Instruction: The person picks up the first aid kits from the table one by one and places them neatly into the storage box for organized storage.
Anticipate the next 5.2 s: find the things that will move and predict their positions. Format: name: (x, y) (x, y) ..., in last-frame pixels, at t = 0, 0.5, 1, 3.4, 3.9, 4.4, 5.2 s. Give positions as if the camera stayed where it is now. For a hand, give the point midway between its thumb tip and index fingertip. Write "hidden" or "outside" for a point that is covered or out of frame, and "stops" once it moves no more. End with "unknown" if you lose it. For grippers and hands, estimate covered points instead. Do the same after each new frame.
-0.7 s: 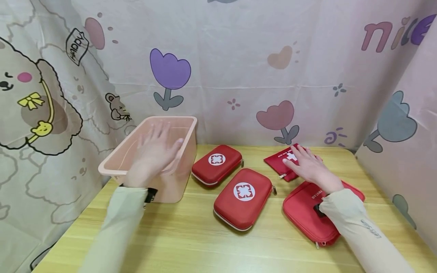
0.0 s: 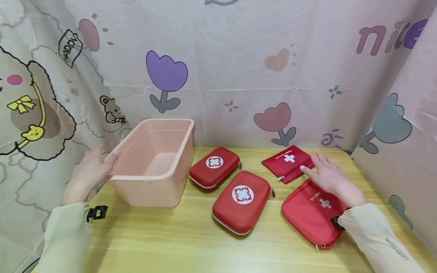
left hand: (101, 147) (103, 152) (107, 156) stops
right hand: (304, 162) (321, 176) (329, 185) (332, 187) (331, 187) (332, 186) (334, 190)

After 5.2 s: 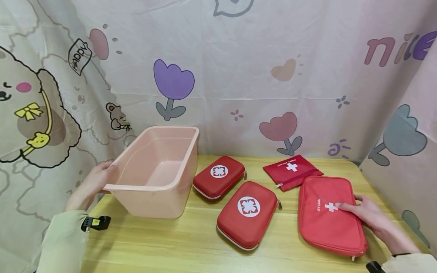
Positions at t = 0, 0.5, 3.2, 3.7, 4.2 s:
large red first aid bag: (330, 215) (329, 211) (305, 182) (301, 174) (294, 171)
right hand: (344, 202) (341, 199) (319, 169) (314, 163) (309, 158)

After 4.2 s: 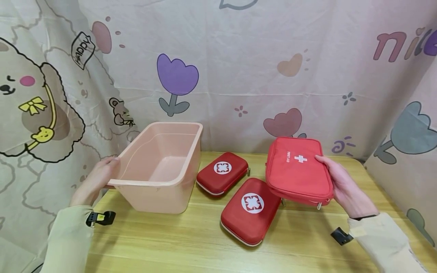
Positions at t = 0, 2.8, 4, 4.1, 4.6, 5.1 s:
large red first aid bag: (298, 168) (251, 148) (237, 146) (236, 145) (224, 142) (216, 138)
right hand: (314, 156) (265, 136) (253, 133) (252, 133) (240, 130) (231, 127)

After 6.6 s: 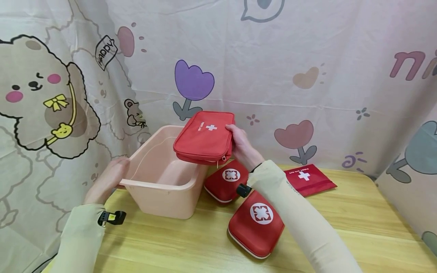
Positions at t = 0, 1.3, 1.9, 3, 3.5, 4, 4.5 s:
large red first aid bag: (206, 136) (190, 135) (179, 136) (169, 147) (165, 159) (165, 164) (180, 173)
right hand: (220, 125) (203, 123) (193, 122) (180, 131) (170, 139) stops

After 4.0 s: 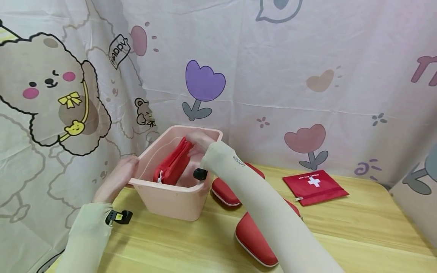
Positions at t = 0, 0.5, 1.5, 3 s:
large red first aid bag: (173, 164) (188, 173) stops

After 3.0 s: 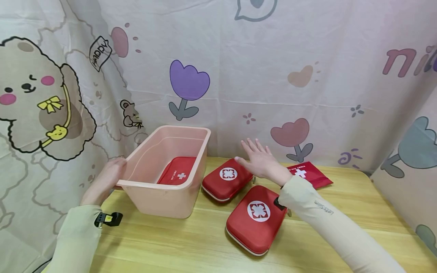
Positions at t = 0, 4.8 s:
right hand: (235, 150) (292, 187)

